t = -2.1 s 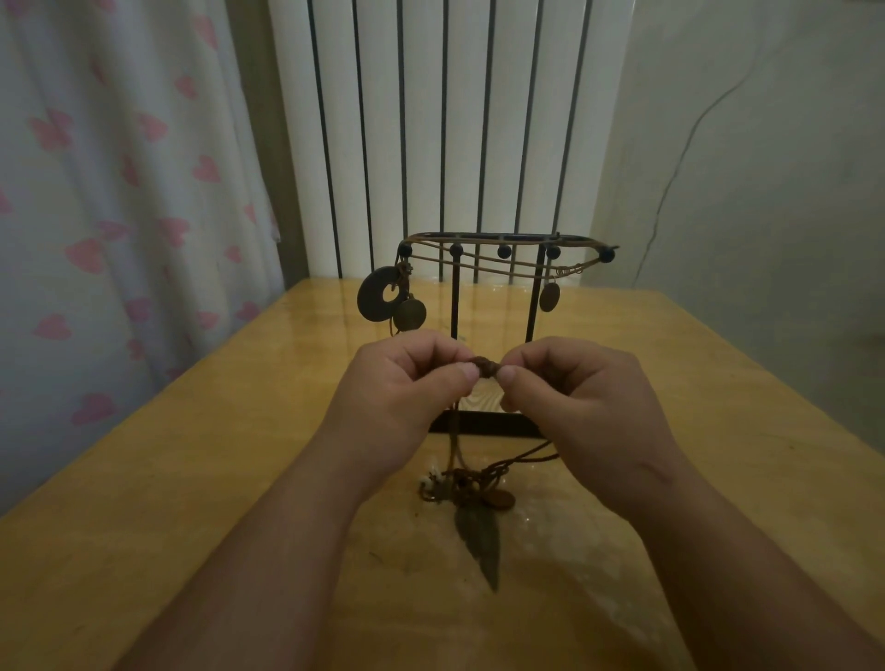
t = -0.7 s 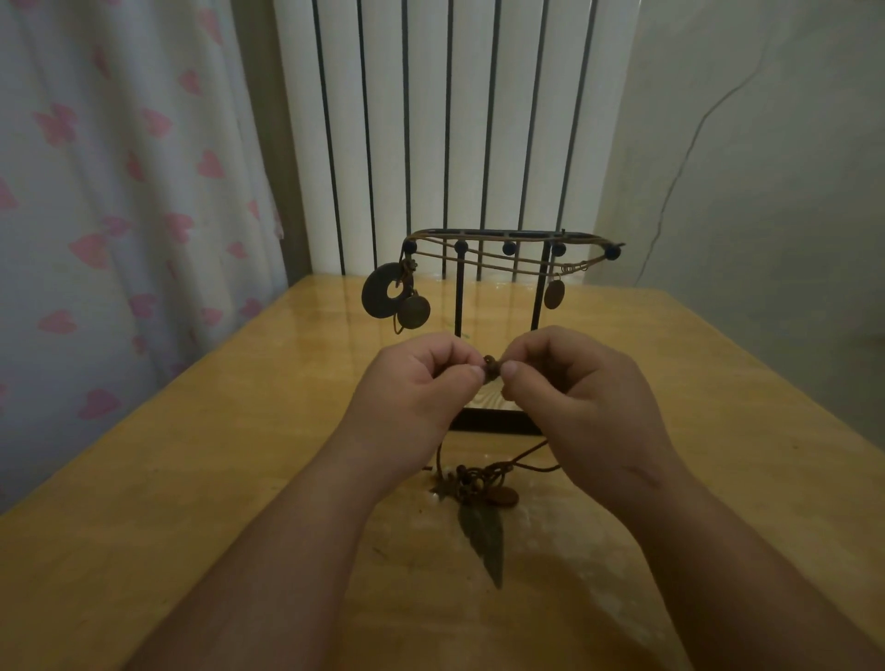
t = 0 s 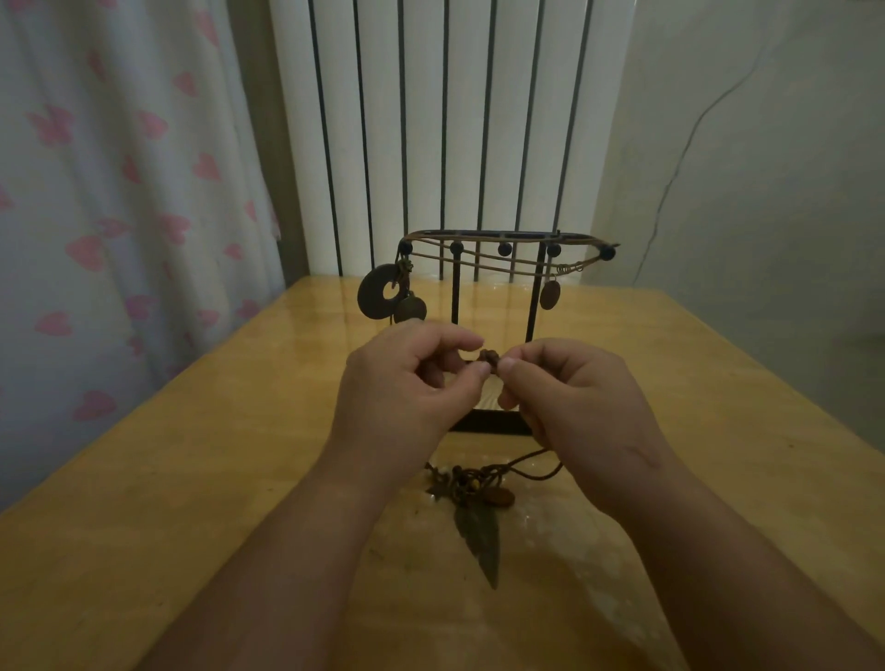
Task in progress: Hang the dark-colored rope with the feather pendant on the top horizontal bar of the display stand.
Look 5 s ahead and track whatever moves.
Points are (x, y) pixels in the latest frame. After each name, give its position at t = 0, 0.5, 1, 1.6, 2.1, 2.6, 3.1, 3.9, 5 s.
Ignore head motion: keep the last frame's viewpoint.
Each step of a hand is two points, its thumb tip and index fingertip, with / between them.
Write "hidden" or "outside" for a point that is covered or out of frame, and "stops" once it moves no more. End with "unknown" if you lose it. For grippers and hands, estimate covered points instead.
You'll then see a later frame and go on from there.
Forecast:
left hand: (485, 359)/(489, 338) (481, 371)/(484, 375) (489, 399)/(479, 401) (486, 408)/(488, 412) (475, 397)/(488, 417) (483, 411)/(488, 419) (479, 415)/(484, 427) (479, 412)/(483, 426) (487, 404)/(493, 415)
right hand: (502, 355)/(488, 371) (500, 368)/(489, 396) (501, 387)/(494, 417) (500, 387)/(492, 406) (492, 390)/(488, 387) (479, 426)/(481, 422) (472, 425)/(479, 424) (471, 419)/(482, 426) (480, 405)/(489, 414)

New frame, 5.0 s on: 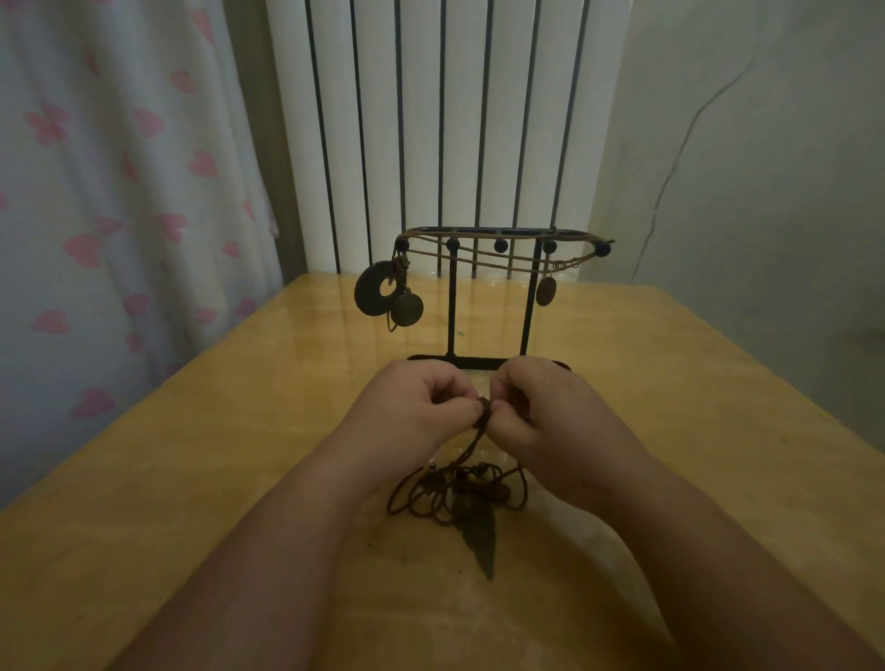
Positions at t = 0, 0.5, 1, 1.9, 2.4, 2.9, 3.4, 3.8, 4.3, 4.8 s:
left hand: (483, 400)/(488, 410) (479, 387)/(488, 389) (476, 372)/(484, 379) (473, 366)/(489, 383) (484, 377)/(501, 351) (477, 356)/(497, 373) (449, 346)/(446, 316) (493, 353)/(495, 355) (479, 351)/(496, 358) (477, 369)/(487, 379)
right hand: (476, 400)/(484, 410) (491, 382)/(489, 398) (489, 379)/(487, 386) (507, 360)/(495, 391) (517, 354)/(496, 382) (507, 364)/(490, 355) (497, 347)/(490, 350) (499, 335)/(490, 341) (500, 343)/(486, 353) (494, 358)/(481, 369)

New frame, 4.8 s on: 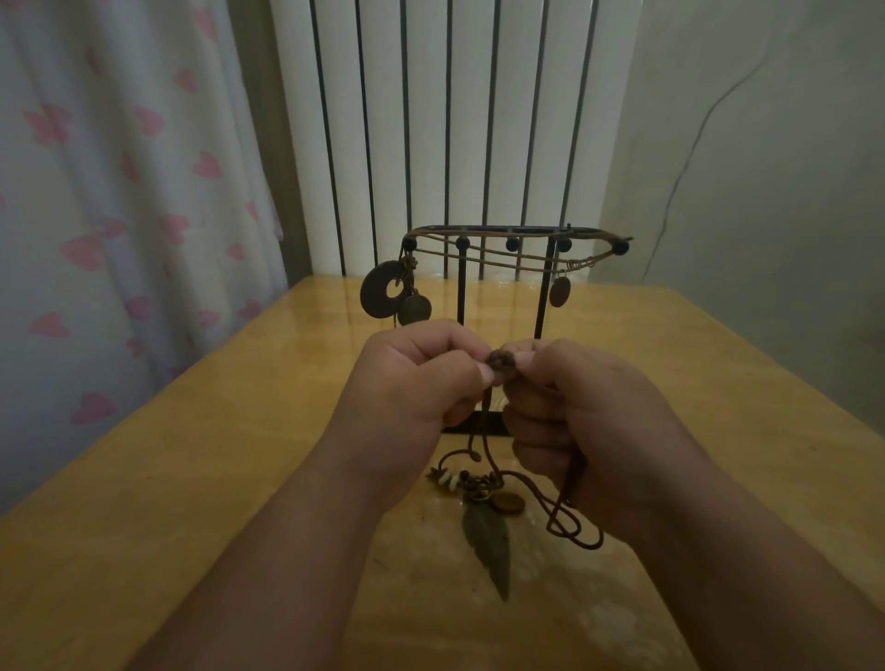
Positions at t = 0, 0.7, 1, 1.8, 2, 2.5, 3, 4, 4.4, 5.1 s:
left hand: (492, 375)/(503, 385) (498, 354)/(517, 336) (484, 360)/(503, 368) (494, 351)/(508, 371) (482, 349)/(499, 369) (472, 354)/(508, 365) (495, 369)/(514, 353) (487, 360)/(500, 351) (497, 362)/(502, 355) (492, 363)/(494, 357)
right hand: (509, 363)/(495, 375) (518, 352)/(508, 373) (508, 362)/(493, 385) (513, 353)/(499, 377) (513, 350)/(505, 354) (512, 363)/(508, 359) (516, 360)/(514, 360) (501, 378)/(515, 349) (513, 364)/(521, 350) (510, 374)/(530, 354)

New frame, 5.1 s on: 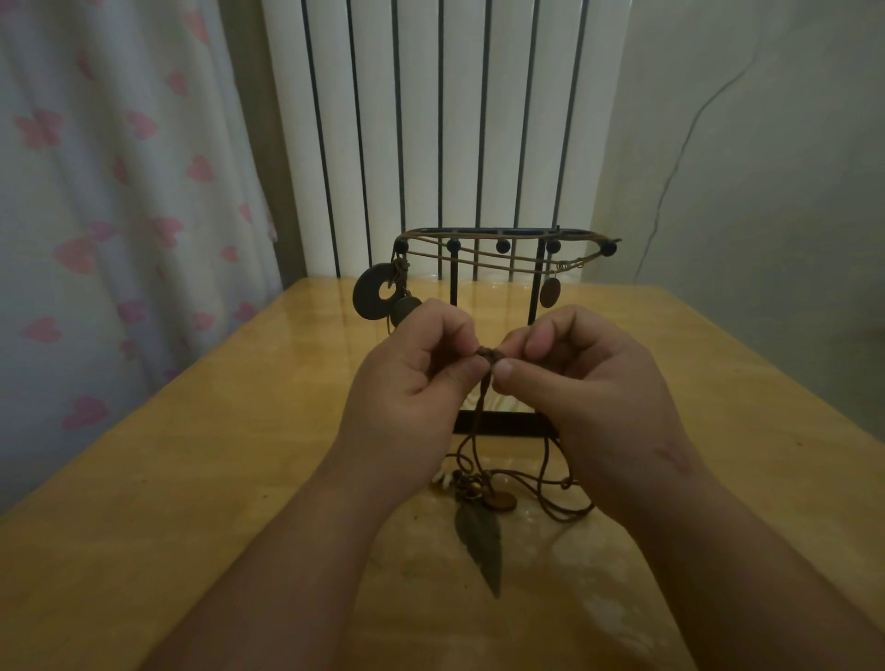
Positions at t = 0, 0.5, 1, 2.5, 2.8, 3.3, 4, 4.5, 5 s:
left hand: (481, 363)/(483, 358) (473, 347)/(495, 354) (468, 354)/(495, 363) (476, 353)/(485, 351) (488, 365)/(486, 362) (490, 392)/(486, 390) (489, 395)/(484, 397) (490, 381)/(492, 378) (488, 387)/(485, 388)
right hand: (498, 375)/(518, 354) (496, 369)/(512, 360) (489, 368)/(503, 341) (499, 378)/(536, 343) (497, 381)/(533, 350) (492, 395)/(515, 370) (494, 370)/(479, 382) (508, 363)/(489, 365) (498, 365)/(482, 365)

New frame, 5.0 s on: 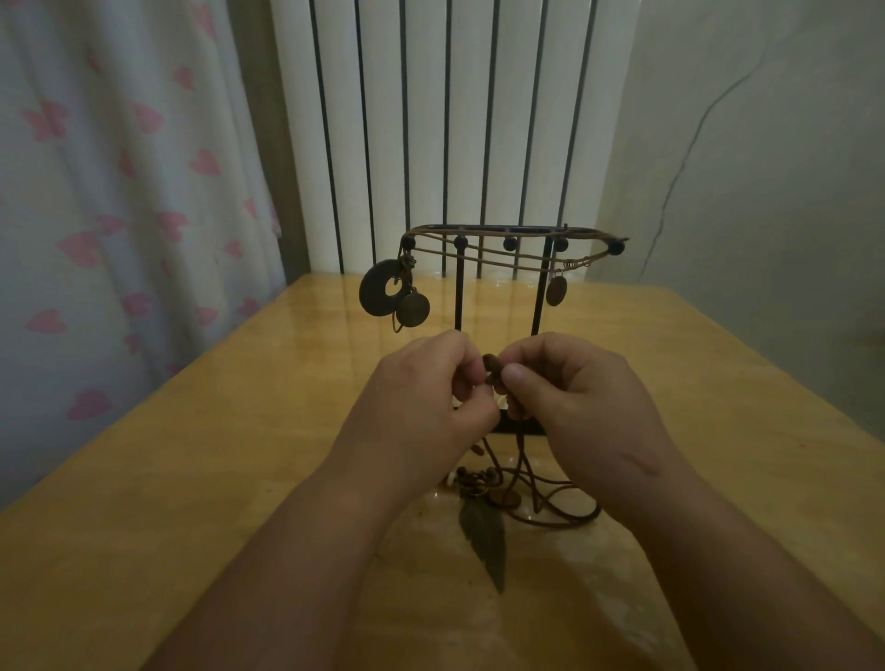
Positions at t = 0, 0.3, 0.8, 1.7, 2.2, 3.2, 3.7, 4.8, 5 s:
left hand: (493, 384)/(491, 385) (495, 395)/(491, 390) (504, 399)/(498, 402) (499, 396)/(500, 394) (504, 402)/(496, 404) (478, 373)/(480, 377) (489, 375)/(494, 376) (481, 387)/(488, 397) (482, 392)/(489, 404)
right hand: (504, 362)/(488, 363) (498, 377)/(481, 376) (492, 381)/(488, 389) (512, 379)/(496, 377) (504, 371)/(493, 383) (507, 385)/(488, 383) (503, 375)/(496, 391) (486, 395)/(479, 385) (484, 400)/(483, 397)

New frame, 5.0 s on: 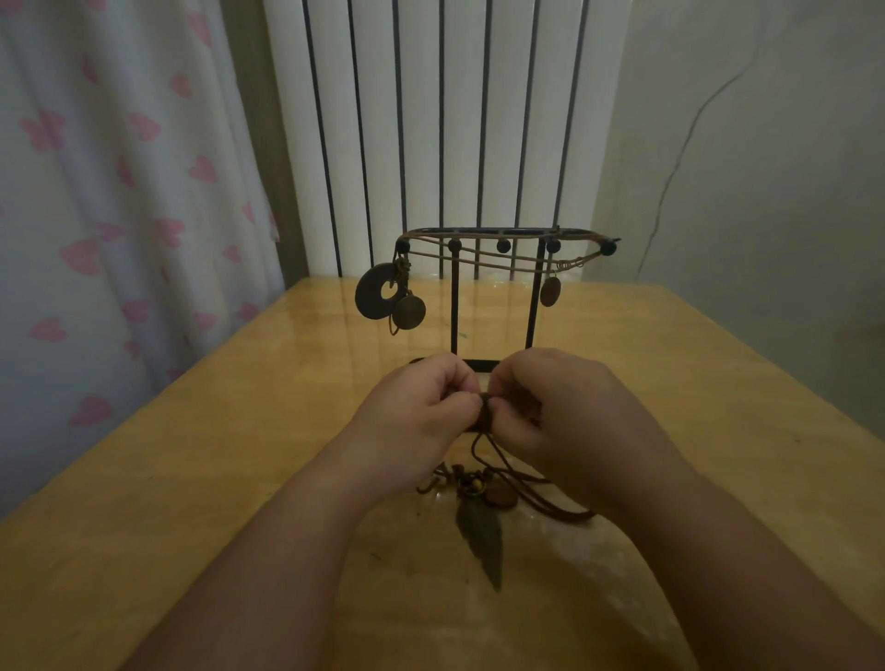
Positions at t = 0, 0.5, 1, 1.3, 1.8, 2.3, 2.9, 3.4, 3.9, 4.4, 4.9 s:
left hand: (477, 393)/(483, 405) (483, 402)/(485, 409) (478, 418)/(476, 430) (472, 414)/(470, 428) (484, 407)/(492, 427) (480, 381)/(490, 405) (472, 389)/(477, 399) (482, 395)/(490, 405) (481, 382)/(489, 390) (479, 379)/(489, 388) (475, 377)/(485, 368)
right hand: (479, 400)/(478, 397) (477, 408)/(483, 411) (469, 417)/(479, 422) (465, 417)/(472, 421) (466, 415)/(488, 420) (485, 388)/(484, 401) (465, 401)/(474, 398) (477, 414)/(490, 419) (478, 391)/(479, 388) (478, 389)/(485, 389) (506, 353)/(492, 358)

